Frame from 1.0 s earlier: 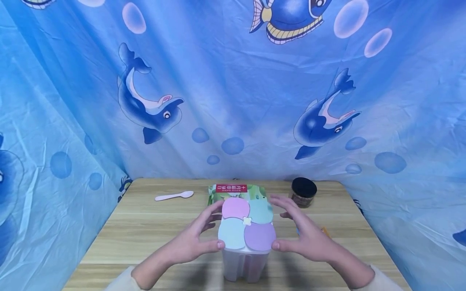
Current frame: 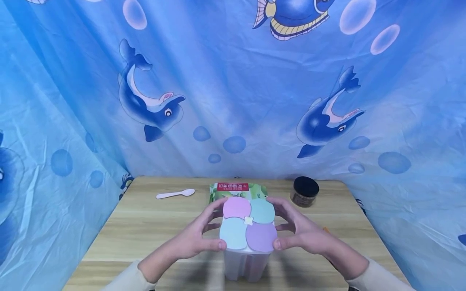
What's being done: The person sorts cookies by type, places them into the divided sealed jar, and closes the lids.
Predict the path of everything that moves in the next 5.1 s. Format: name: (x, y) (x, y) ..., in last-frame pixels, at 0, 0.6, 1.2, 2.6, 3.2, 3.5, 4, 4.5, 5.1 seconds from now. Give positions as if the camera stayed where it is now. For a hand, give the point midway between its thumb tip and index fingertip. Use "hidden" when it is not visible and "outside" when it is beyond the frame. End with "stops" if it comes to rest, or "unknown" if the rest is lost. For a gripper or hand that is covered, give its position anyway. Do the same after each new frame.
left hand: (222, 221) (220, 221) (214, 207) (205, 220) (202, 241) (203, 243) (209, 236) (214, 212) (223, 217)
right hand: (265, 220) (267, 220) (279, 262) (278, 256) (277, 229) (274, 224) (272, 228) (278, 225) (270, 233)

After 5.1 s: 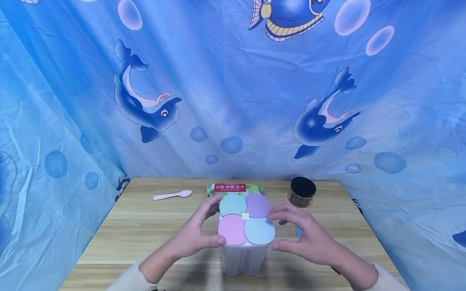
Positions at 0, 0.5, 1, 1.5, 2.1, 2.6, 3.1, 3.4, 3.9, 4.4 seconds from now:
left hand: (219, 218) (221, 218) (221, 217) (223, 220) (222, 220) (224, 219) (246, 225) stops
right hand: (266, 234) (265, 235) (265, 236) (268, 228) (263, 211) (262, 208) (262, 207) (261, 206) (266, 206) (296, 208)

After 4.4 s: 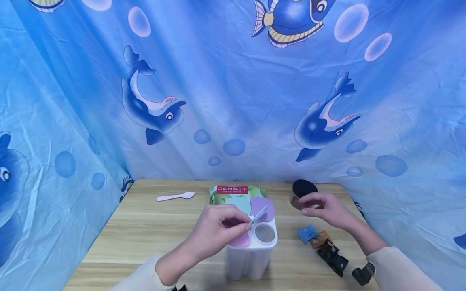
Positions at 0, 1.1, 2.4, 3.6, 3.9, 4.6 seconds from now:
blue cookie packet: (307, 234) (307, 234) (303, 210) (275, 221) (270, 229) (267, 233)
right hand: (298, 209) (305, 231) (300, 208) (277, 222) (269, 233) (259, 240)

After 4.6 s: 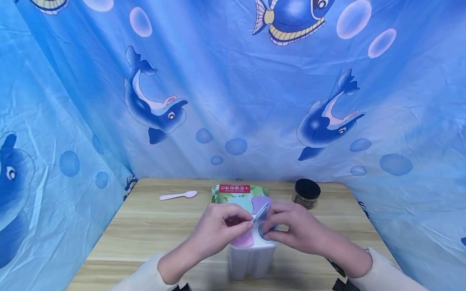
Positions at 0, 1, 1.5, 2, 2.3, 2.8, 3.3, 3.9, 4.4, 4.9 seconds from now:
orange cookie packet: (322, 236) (322, 236) (322, 236) (322, 236) (322, 235) (322, 235) (319, 230) (306, 204) (281, 212) (268, 226)
right hand: (260, 239) (302, 207) (315, 221) (319, 229) (320, 233) (320, 236) (318, 229) (307, 204) (287, 212) (271, 227)

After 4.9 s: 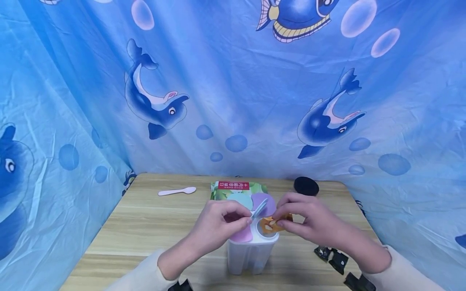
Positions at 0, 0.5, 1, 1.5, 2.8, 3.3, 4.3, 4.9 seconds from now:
orange cookie packet: (275, 223) (269, 229) (268, 227) (266, 229) hidden hidden hidden hidden
right hand: (272, 224) (263, 231) (263, 229) (260, 234) (300, 222) (323, 236) (322, 248) (322, 249)

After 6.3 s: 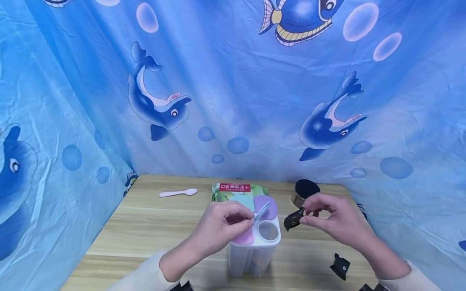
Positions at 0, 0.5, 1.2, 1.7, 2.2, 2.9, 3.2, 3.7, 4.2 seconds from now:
black and brown cookie packet: (294, 219) (275, 222) (266, 228) (267, 229) (267, 233) hidden hidden hidden hidden
right hand: (301, 217) (283, 222) (269, 230) (267, 234) (260, 236) (280, 226) (301, 227) (325, 247) (336, 256)

